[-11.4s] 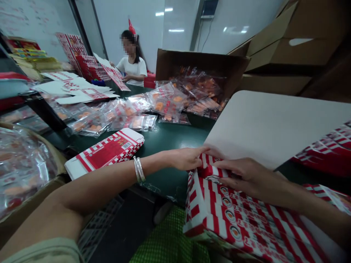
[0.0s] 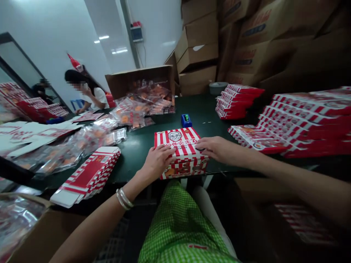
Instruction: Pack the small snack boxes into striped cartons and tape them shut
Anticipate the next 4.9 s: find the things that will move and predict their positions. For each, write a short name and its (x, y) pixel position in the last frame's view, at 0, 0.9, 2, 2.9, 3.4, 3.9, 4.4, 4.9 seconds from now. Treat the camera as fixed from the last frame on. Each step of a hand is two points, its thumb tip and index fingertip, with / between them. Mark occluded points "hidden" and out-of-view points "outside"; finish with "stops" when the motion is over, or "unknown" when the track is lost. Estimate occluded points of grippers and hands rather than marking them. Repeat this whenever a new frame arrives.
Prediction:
left hand: (173, 156)/(176, 151) (172, 158)/(174, 151) (161, 160)/(165, 159) (163, 167)/(167, 162) (164, 168)/(165, 160) (164, 169)/(161, 162) (160, 166)/(161, 167) (159, 170)/(163, 164)

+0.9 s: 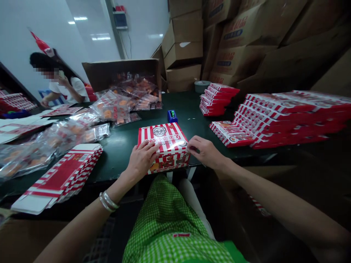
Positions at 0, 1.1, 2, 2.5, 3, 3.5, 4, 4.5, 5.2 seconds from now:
filled red-and-white striped carton: (163, 146) (165, 145) (166, 143) (170, 143) (169, 142) (169, 141) (170, 142) (167, 143) (165, 141)
left hand: (157, 152)/(160, 145) (145, 155)/(149, 153) (148, 161)/(152, 156) (149, 162)/(149, 155) (149, 163)/(146, 156) (145, 160)/(146, 161) (144, 164)/(148, 158) (160, 159)/(162, 155) (161, 155)/(163, 150)
right hand: (189, 148)/(188, 150) (178, 152)/(173, 148) (177, 154)/(173, 147) (154, 155)/(151, 155) (156, 155)/(154, 157) (158, 160)/(158, 165) (158, 156)/(152, 158) (187, 149)/(181, 146) (171, 119)/(177, 113)

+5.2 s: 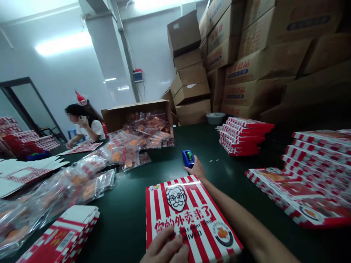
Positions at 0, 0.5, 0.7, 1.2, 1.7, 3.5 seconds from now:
filled red-and-white striped carton: (188, 221) (188, 220) (186, 219) (188, 224) (187, 227) (279, 262)
blue tape dispenser: (188, 159) (198, 167) (197, 166) (195, 163) stops
right hand: (189, 165)/(195, 155) (202, 162)/(204, 164) (201, 159)/(202, 161) (203, 167)/(202, 169) (214, 166)/(212, 169) outside

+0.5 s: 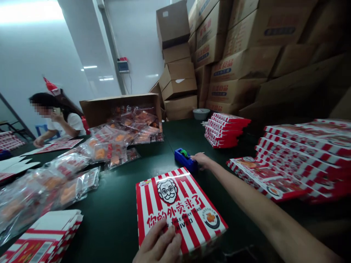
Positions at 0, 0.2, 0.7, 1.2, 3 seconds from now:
filled red-and-white striped carton: (178, 212) (177, 211) (180, 217) (179, 220) (259, 239)
left hand: (175, 250)/(177, 236) (174, 250)/(176, 235) (177, 251)/(182, 237) (175, 253)/(181, 242) unknown
right hand: (190, 155)/(191, 158) (189, 153)/(190, 155) (191, 161)/(190, 162) (201, 159)/(200, 162) (282, 258)/(269, 241)

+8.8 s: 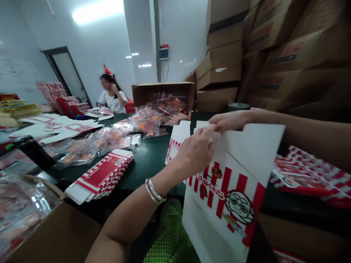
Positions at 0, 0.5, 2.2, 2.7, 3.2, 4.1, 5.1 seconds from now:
empty red-and-white striped carton: (222, 186) (151, 204) (252, 184) (209, 167) (208, 172) (200, 165) (209, 167)
left hand: (210, 142)/(215, 126) (155, 152)/(157, 140) (183, 149)/(181, 151) (177, 168)/(169, 156) (211, 171)/(212, 165) (172, 147)/(175, 136) (206, 172)/(208, 166)
right hand: (212, 140)/(211, 137) (184, 111)/(187, 124) unknown

